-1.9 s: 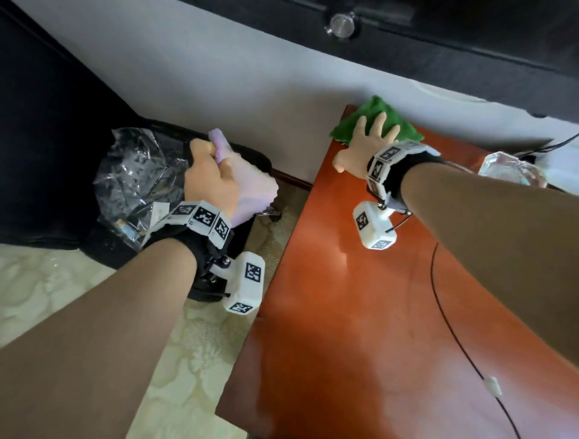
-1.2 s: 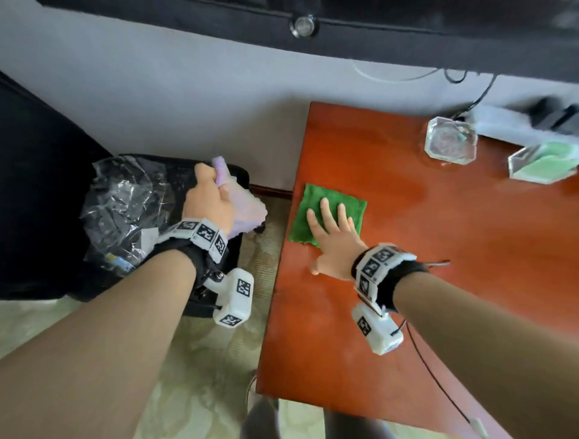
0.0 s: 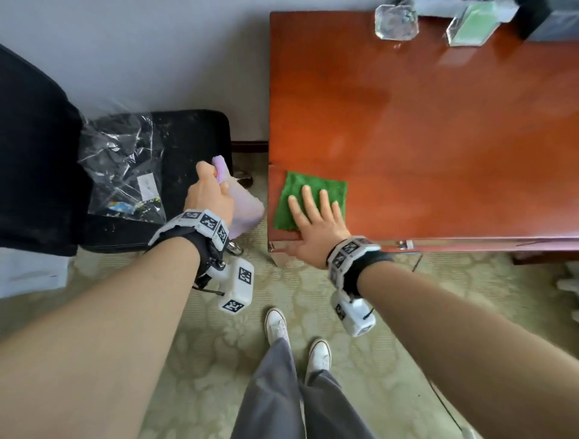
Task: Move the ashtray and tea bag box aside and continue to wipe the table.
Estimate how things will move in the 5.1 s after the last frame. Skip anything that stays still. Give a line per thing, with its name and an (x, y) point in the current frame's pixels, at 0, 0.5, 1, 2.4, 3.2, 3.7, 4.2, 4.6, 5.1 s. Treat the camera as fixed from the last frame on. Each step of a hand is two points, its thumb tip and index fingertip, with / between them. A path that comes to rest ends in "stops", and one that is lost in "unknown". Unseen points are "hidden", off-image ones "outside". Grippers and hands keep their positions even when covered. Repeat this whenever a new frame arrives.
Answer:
green cloth: (311, 203) (418, 208) (361, 174) (448, 124) outside outside outside outside outside
pastel purple and blue cloth: (240, 203) (260, 191) (262, 166) (333, 125) stops
left hand: (216, 184)/(211, 178) (244, 186)/(241, 181) (240, 142)/(239, 136) (320, 91)/(316, 86) (473, 166)/(474, 135) (482, 169)/(475, 134) outside outside outside
right hand: (281, 246)/(292, 198) (372, 226)/(387, 192) (317, 211)/(329, 175) (396, 186)/(401, 148) (527, 180)/(551, 156) (566, 209)/(578, 178) outside outside outside

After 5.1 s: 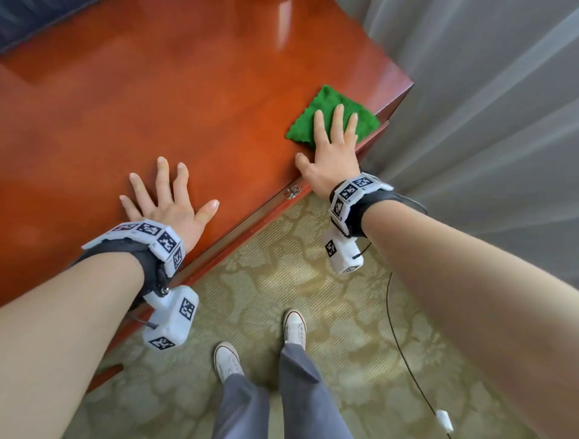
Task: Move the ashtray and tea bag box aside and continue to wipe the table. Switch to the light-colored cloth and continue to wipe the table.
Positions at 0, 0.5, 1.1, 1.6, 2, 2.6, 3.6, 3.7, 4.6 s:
green cloth: (332, 119) (358, 74) (336, 52) hidden hidden hidden hidden hidden hidden
left hand: (215, 200)/(183, 167) (214, 199)/(181, 165) outside outside outside outside outside outside outside
right hand: (298, 156)/(321, 115) (329, 107)/(344, 71) (77, 122)/(105, 117) unknown

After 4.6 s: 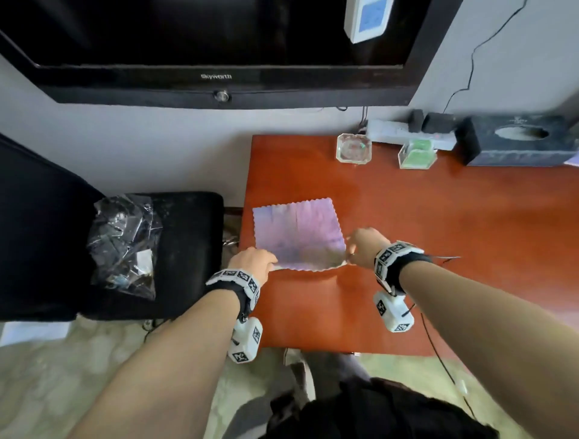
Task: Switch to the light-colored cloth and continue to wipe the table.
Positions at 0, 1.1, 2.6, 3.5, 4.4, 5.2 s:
pastel purple and blue cloth: (299, 234) (302, 236) (268, 242) (274, 172) (267, 145) (308, 162)
left hand: (270, 263)/(276, 261) (260, 222)/(263, 215) (249, 256)/(251, 245) (296, 186)/(289, 165) (286, 160)/(281, 142) (275, 194)/(263, 174)
right hand: (349, 258)/(350, 259) (334, 210)/(328, 209) (280, 213)/(273, 219) (315, 213)/(315, 188) (322, 206)/(314, 186) (315, 188)/(314, 164)

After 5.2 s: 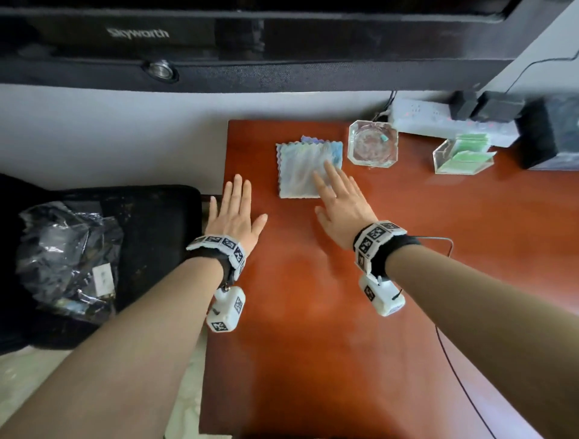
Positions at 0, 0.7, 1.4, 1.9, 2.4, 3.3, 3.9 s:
pastel purple and blue cloth: (308, 168) (286, 134) (273, 250) (270, 233) (347, 275) (352, 292) (269, 305)
left hand: (262, 211)/(244, 181) (262, 216)/(246, 182) (246, 225)/(241, 199) (297, 248)/(280, 216) (374, 311)/(366, 265) (380, 330)/(374, 281) (300, 328)/(289, 287)
right hand: (319, 207)/(318, 171) (263, 166)/(267, 136) (262, 299)/(242, 256) (386, 255)/(388, 218) (398, 258)/(385, 218) (399, 263)/(386, 221) (403, 288)/(387, 246)

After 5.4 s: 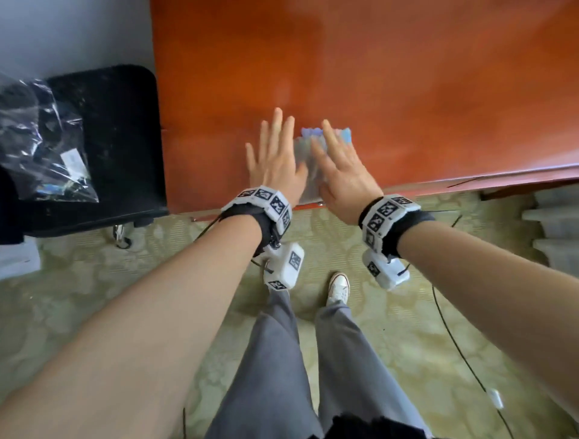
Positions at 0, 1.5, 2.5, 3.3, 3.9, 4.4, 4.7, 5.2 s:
pastel purple and blue cloth: (316, 163) (422, 135) (367, 139) (281, 118) (367, 102) (304, 97) (394, 82) (326, 76)
left hand: (305, 159)/(293, 118) (279, 177)/(263, 143) (275, 169)/(261, 131) (252, 138)/(221, 93) (251, 139)/(222, 92) stops
right hand: (326, 181)/(314, 141) (381, 158)/(409, 118) (346, 154)/(353, 120) (254, 139)/(266, 99) (331, 119)/(357, 86) (284, 127)/(287, 82) (360, 108)/(378, 67) (299, 98)/(310, 59)

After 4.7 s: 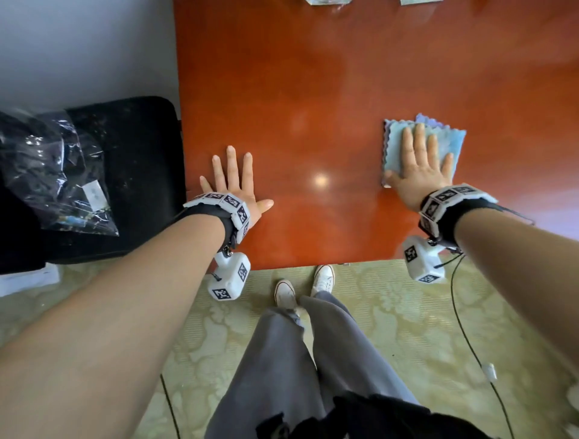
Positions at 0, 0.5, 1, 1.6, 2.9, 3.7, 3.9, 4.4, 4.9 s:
pastel purple and blue cloth: (422, 151) (353, 143) (434, 106) (305, 83) (388, 73) (295, 80) (294, 85) (212, 71) (281, 115)
left hand: (271, 200)/(246, 155) (270, 200)/(246, 155) (271, 150)/(258, 93) (274, 143)/(255, 70) (272, 143)/(255, 70) (320, 105)/(322, 65) (323, 126)/(326, 92) (246, 115)/(242, 76) (309, 166)/(313, 124)
right hand: (386, 173)/(406, 133) (325, 163)/(337, 124) (394, 131)/(421, 90) (281, 111)/(284, 71) (363, 101)/(370, 57) (337, 92)/(348, 55) (336, 100)/(347, 62) (349, 109)/(346, 61) (343, 113)/(346, 62)

